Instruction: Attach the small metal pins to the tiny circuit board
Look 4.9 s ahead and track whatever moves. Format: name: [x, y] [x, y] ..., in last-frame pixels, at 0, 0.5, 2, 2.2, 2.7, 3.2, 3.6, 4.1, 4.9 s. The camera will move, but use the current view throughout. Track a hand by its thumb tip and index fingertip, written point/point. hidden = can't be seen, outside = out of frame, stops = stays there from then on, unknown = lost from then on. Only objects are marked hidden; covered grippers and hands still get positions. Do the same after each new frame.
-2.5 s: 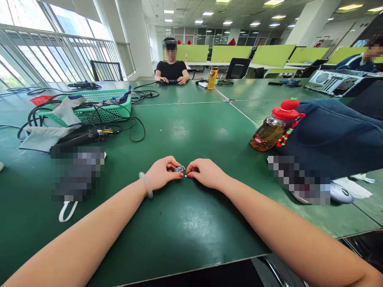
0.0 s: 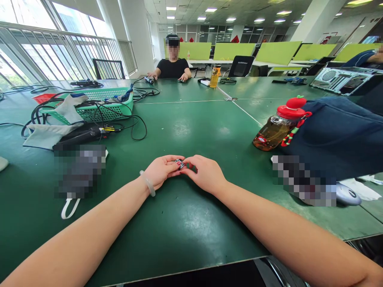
left hand: [183, 163]/[184, 159] [183, 164]/[185, 160] [179, 162]/[180, 158] [179, 162]/[180, 158] [178, 161]/[177, 158] [177, 161]/[176, 158] [178, 161]/[178, 158] [178, 162]/[180, 159] [178, 161]/[181, 158]

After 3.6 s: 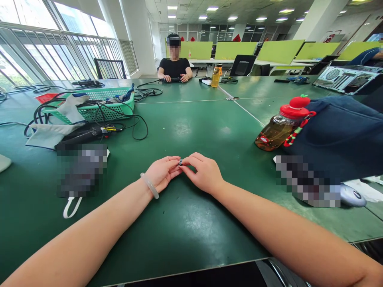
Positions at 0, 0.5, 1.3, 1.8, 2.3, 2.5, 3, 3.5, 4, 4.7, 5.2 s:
tiny blue circuit board: hidden hidden hidden hidden hidden hidden hidden hidden hidden [176, 165] [185, 164]
left hand: [179, 161]/[179, 158] [180, 162]/[182, 159] [180, 161]/[183, 157] [184, 160]/[185, 155] [178, 161]/[179, 155] [143, 154]/[146, 150] [129, 155]/[128, 153] [131, 146]/[133, 145] [183, 156]/[187, 152] [180, 157]/[184, 158] [186, 169]/[188, 158]
right hand: [183, 166]/[182, 165] [183, 166]/[182, 164] [185, 164]/[183, 162] [183, 165]/[185, 161] [180, 171]/[185, 163] [185, 167]/[188, 163] [190, 165]/[189, 164] [189, 166]/[187, 165] [185, 174]/[184, 166] [187, 173]/[185, 173] [189, 164]/[187, 165]

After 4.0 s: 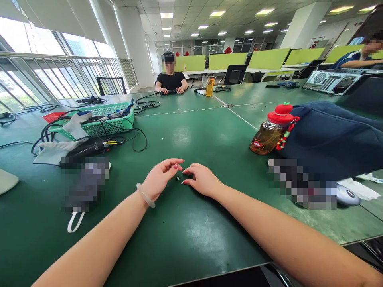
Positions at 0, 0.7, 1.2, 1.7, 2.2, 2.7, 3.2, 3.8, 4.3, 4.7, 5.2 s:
tiny blue circuit board: hidden [175, 175] [183, 174] [184, 175] [185, 176] [185, 176] [184, 175] [185, 176] [185, 177] [183, 178] [171, 170]
left hand: [180, 166]/[184, 162] [178, 167]/[182, 168] [184, 178]/[186, 168] [185, 179]/[190, 169] [184, 180]/[190, 168] [185, 182]/[191, 167] [185, 180]/[189, 165] [186, 181]/[189, 166] [185, 182]/[189, 167] [185, 184]/[191, 167] [177, 172]/[182, 169]
right hand: [184, 183]/[183, 175] [185, 182]/[184, 182] [187, 173]/[185, 174] [187, 173]/[187, 176] [186, 172]/[186, 176] [187, 171]/[186, 175] [187, 171]/[186, 174] [187, 171]/[186, 176] [185, 174]/[185, 178] [184, 179]/[186, 181] [188, 179]/[189, 180]

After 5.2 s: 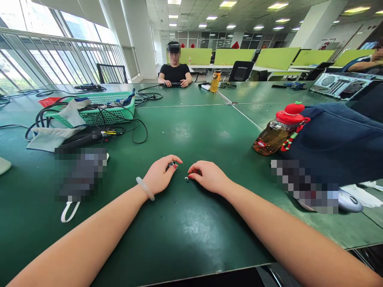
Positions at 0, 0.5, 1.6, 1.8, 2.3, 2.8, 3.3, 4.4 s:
tiny blue circuit board: [172, 164] [178, 169] [180, 169] [178, 167] [168, 159] [174, 162] [182, 167] [182, 169]
left hand: [177, 166]/[182, 164] [180, 172]/[185, 165] [183, 174]/[184, 165] [182, 171]/[182, 163] [174, 162]/[172, 156] [179, 164]/[179, 159] [185, 169]/[186, 163] [187, 176]/[185, 166]

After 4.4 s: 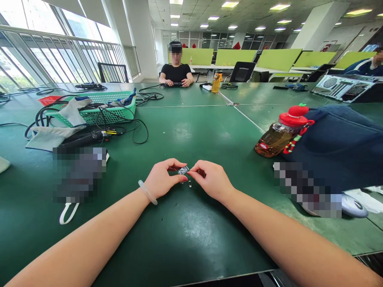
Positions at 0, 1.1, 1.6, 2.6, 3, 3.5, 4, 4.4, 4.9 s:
tiny blue circuit board: [183, 171] [181, 170] [182, 176] [181, 174] [182, 176] [183, 180] [183, 172] [181, 171] [160, 161]
left hand: [188, 179]/[186, 168] [184, 176]/[184, 167] [188, 183]/[187, 175] [184, 180]/[184, 171] [184, 182]/[185, 173] [188, 187]/[189, 179] [186, 178]/[188, 170] [186, 174]/[189, 166] [163, 163]/[167, 159]
right hand: [189, 173]/[192, 176] [184, 180]/[185, 184] [190, 172]/[186, 176] [190, 187]/[194, 186] [191, 179]/[192, 182] [190, 178]/[189, 181] [189, 172]/[188, 171] [185, 176]/[187, 173] [183, 176]/[186, 176]

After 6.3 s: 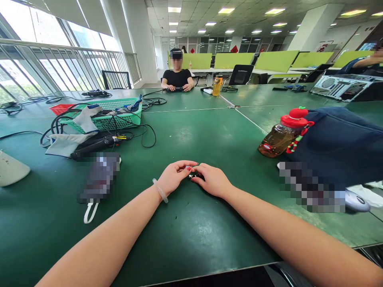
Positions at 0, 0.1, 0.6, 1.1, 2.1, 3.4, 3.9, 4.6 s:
left hand: [194, 168]/[197, 165] [196, 170]/[199, 166] [192, 164]/[195, 163] [191, 166]/[194, 163] [196, 173]/[197, 162] [191, 172]/[193, 165] [194, 178]/[193, 171] [198, 181]/[192, 175]
right hand: [192, 179]/[192, 173] [192, 178]/[193, 175] [194, 174]/[194, 176] [199, 170]/[198, 173] [198, 166]/[199, 170] [199, 174]/[199, 175] [200, 176]/[201, 180] [197, 175]/[195, 177]

